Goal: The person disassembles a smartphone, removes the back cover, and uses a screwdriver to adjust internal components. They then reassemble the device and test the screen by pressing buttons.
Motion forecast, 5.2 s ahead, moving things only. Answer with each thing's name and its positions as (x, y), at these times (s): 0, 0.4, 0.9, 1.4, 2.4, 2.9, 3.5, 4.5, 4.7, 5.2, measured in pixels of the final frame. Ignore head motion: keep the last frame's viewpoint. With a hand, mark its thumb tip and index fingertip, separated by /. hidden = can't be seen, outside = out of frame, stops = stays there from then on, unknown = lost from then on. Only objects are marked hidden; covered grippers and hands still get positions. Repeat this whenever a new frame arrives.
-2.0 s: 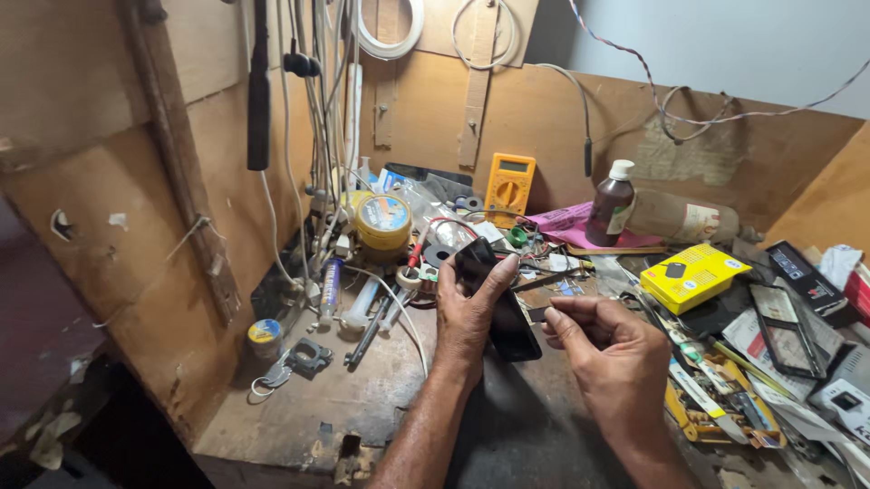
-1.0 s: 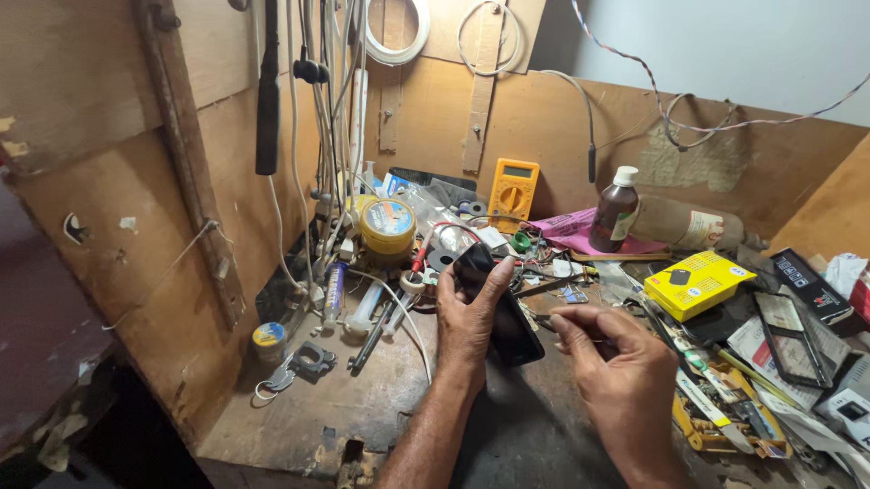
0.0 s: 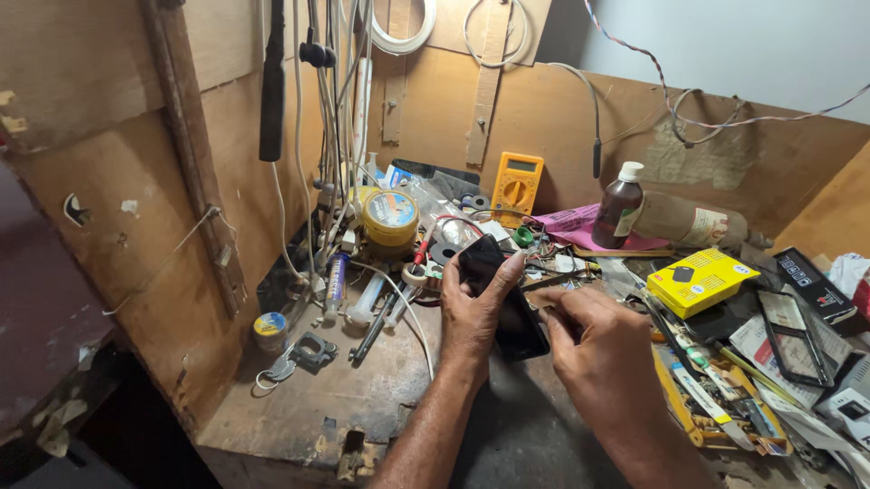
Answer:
black smartphone: (503, 299) (504, 298) (509, 295) (490, 286) (503, 290) (504, 288) stops
small silver metal pry blade: (540, 311) (539, 310) (550, 306) (584, 310) (550, 299) (536, 306) (537, 306) (554, 303) (546, 299) (542, 307)
left hand: (517, 262)/(487, 249) (519, 264)/(486, 249) (537, 281)/(501, 260) (492, 266)/(478, 256) (511, 271)/(502, 254) (515, 275)/(505, 256) (513, 272)/(500, 251) (517, 269)/(499, 250) (516, 267)/(497, 247) (524, 272)/(502, 242)
right hand: (544, 314)/(540, 295) (546, 315)/(548, 299) (558, 309)/(559, 293) (595, 319)/(595, 300) (562, 306)/(559, 296) (548, 316)/(545, 295) (539, 315)/(544, 277) (576, 309)/(565, 309) (560, 301)/(557, 305) (551, 304)/(549, 305)

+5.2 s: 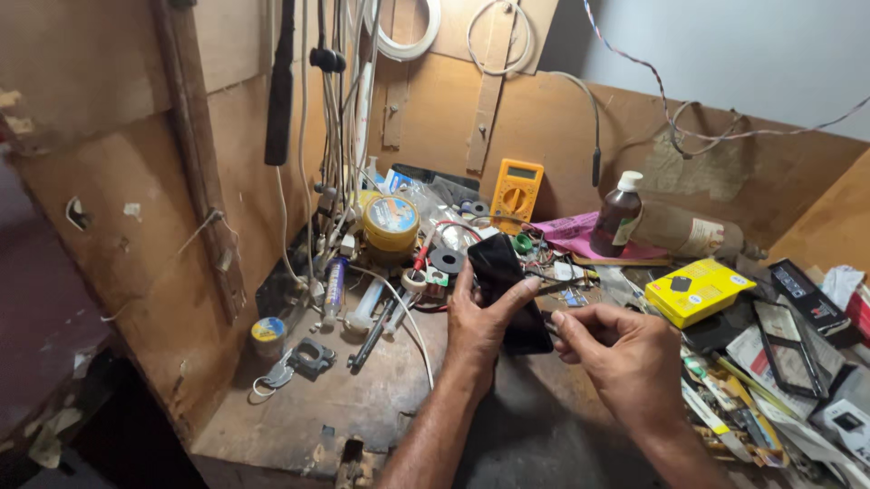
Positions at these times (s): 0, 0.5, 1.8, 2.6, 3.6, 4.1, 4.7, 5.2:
small silver metal pry blade: (551, 319) (565, 340) (558, 322) (554, 319) (555, 325) (553, 324) (553, 327) (581, 318)
left hand: (534, 285)/(510, 253) (549, 307)/(516, 268) (543, 296)/(514, 264) (539, 293)/(512, 261) (549, 299)/(515, 260) (551, 299)/(515, 260) (550, 301)/(513, 258) (525, 286)/(504, 260)
right hand: (560, 317)/(557, 318) (571, 337)/(570, 340) (568, 321)/(567, 330) (564, 316)/(560, 322) (560, 325)/(566, 338) (562, 327)/(568, 336) (560, 326)/(560, 318) (591, 325)/(585, 306)

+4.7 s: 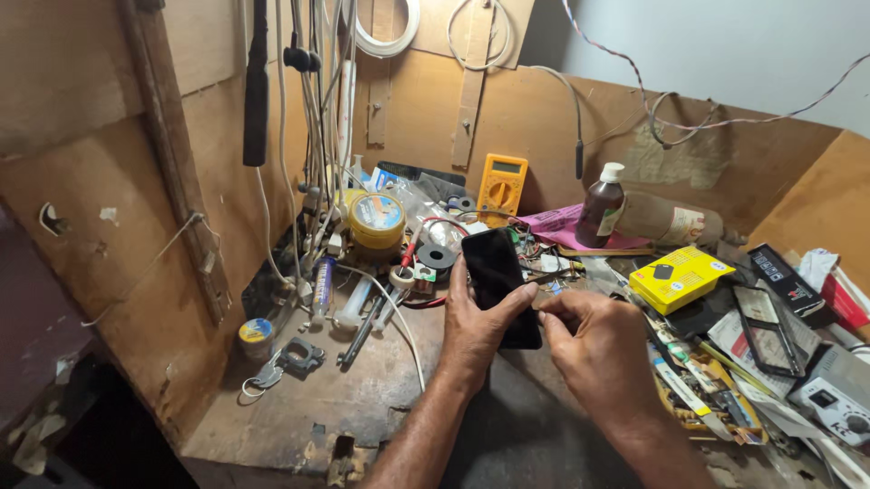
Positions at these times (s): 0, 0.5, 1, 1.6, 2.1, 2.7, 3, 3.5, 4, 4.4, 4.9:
small silver metal pry blade: (537, 314) (563, 304) (529, 305) (531, 309) (530, 311) (548, 354) (549, 345) stops
left hand: (533, 290)/(497, 249) (510, 275)/(490, 252) (511, 279)/(492, 248) (518, 284)/(498, 252) (523, 287)/(499, 251) (482, 266)/(487, 269) (480, 267)/(487, 265) (490, 267)/(499, 272) (478, 248)/(501, 249) (484, 249)/(508, 248) (479, 250)/(506, 253)
right hand: (543, 313)/(543, 306) (573, 311)/(568, 293) (543, 305)/(541, 292) (544, 315)/(541, 300) (533, 310)/(534, 301) (554, 347)/(556, 335) (552, 322)/(556, 310) (507, 306)/(515, 288) (513, 291)/(522, 282) stops

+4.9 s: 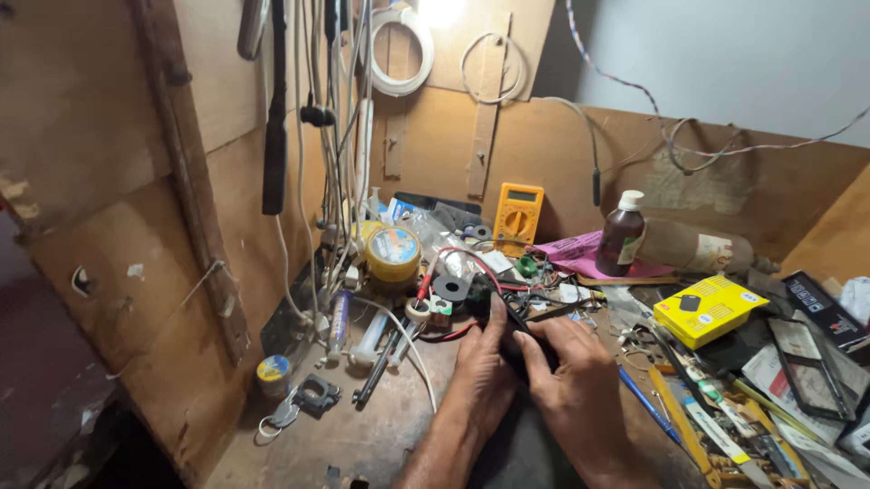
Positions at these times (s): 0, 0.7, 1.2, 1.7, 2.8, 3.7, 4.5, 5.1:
black smartphone: (514, 330) (554, 353) (529, 344) (528, 349) (517, 344) (508, 337) stops
small silver metal pry blade: (567, 399) (567, 399) (567, 399) (567, 399) (569, 407) (544, 352) (561, 365) (572, 374)
left hand: (489, 297)/(518, 298) (533, 316)/(517, 289) (515, 308)/(516, 307) (511, 314)/(516, 320) (514, 313)/(510, 304) (519, 310)/(503, 295) (526, 327)/(504, 301) (509, 314)/(495, 292)
right hand: (522, 339)/(531, 330) (559, 372)/(572, 364) (571, 360)/(589, 342) (579, 402)/(587, 385) (576, 411)/(589, 405) (556, 358)/(552, 345) (541, 359)/(539, 355) (582, 382)/(576, 363)

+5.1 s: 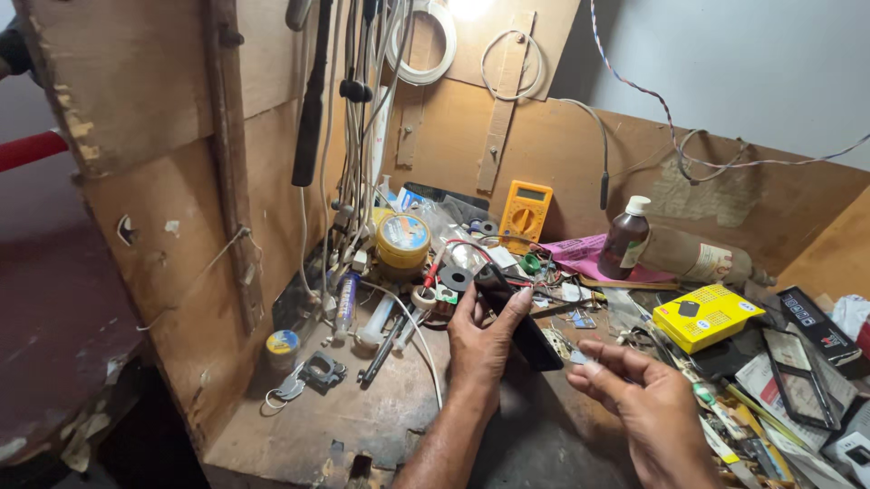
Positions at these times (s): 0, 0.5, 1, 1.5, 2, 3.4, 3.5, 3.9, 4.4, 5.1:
black smartphone: (518, 318) (523, 318) (516, 317) (516, 319) (511, 321) (518, 323) (520, 326) (539, 326) (571, 333) (666, 360)
small silver metal pry blade: (579, 357) (563, 339) (555, 331) hidden hidden hidden hidden (593, 385) stops
left hand: (526, 294)/(511, 275) (529, 293)/(516, 284) (523, 293)/(510, 280) (529, 296)/(512, 284) (524, 299)/(508, 284) (539, 305)/(515, 285) (535, 307)/(514, 290) (525, 297)/(544, 306) (543, 299)/(587, 303) (684, 338)/(656, 318)
right hand: (588, 365)/(582, 348) (575, 338)/(572, 325) (560, 336)/(564, 317) (551, 340)/(553, 329) (550, 340)/(545, 328) (557, 336)/(552, 334) (568, 346)/(567, 333) (623, 386)/(628, 379) (645, 380)/(654, 369) (729, 394)/(730, 391)

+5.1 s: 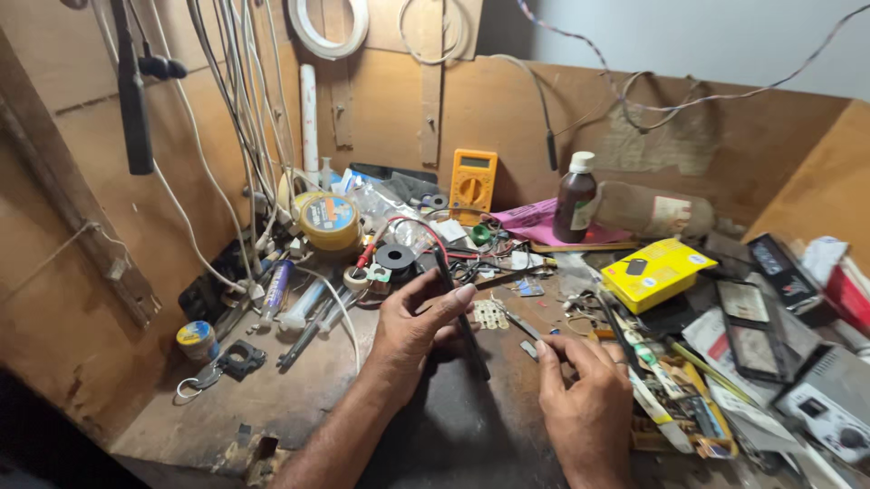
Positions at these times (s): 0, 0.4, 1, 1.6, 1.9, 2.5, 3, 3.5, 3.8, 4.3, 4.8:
black smartphone: (461, 318) (439, 318) (417, 324) (393, 302) (385, 315) (390, 318) (381, 313) (361, 313) (355, 311) (368, 303) (368, 305)
wide blue-grey metal pry tool: hidden hidden hidden hidden hidden hidden hidden hidden (549, 383) (456, 344) (420, 342)
left hand: (467, 293)/(464, 275) (447, 374)/(425, 244) (409, 297)/(421, 321) (406, 286)/(407, 274) (397, 299)/(398, 274) (400, 307)/(396, 271) (390, 304)/(396, 279) (368, 293)/(377, 287) (362, 291)/(370, 284) (381, 288)/(367, 281) (382, 288)/(366, 276)
right hand: (542, 348)/(549, 344) (503, 355)/(514, 321) (435, 355)/(455, 340) (419, 357)/(425, 336) (416, 368)/(424, 348) (411, 376)/(424, 360) (444, 370)/(440, 367) (547, 387)/(577, 387) (542, 385)/(570, 387) (455, 354)/(464, 334) (417, 352)/(426, 344)

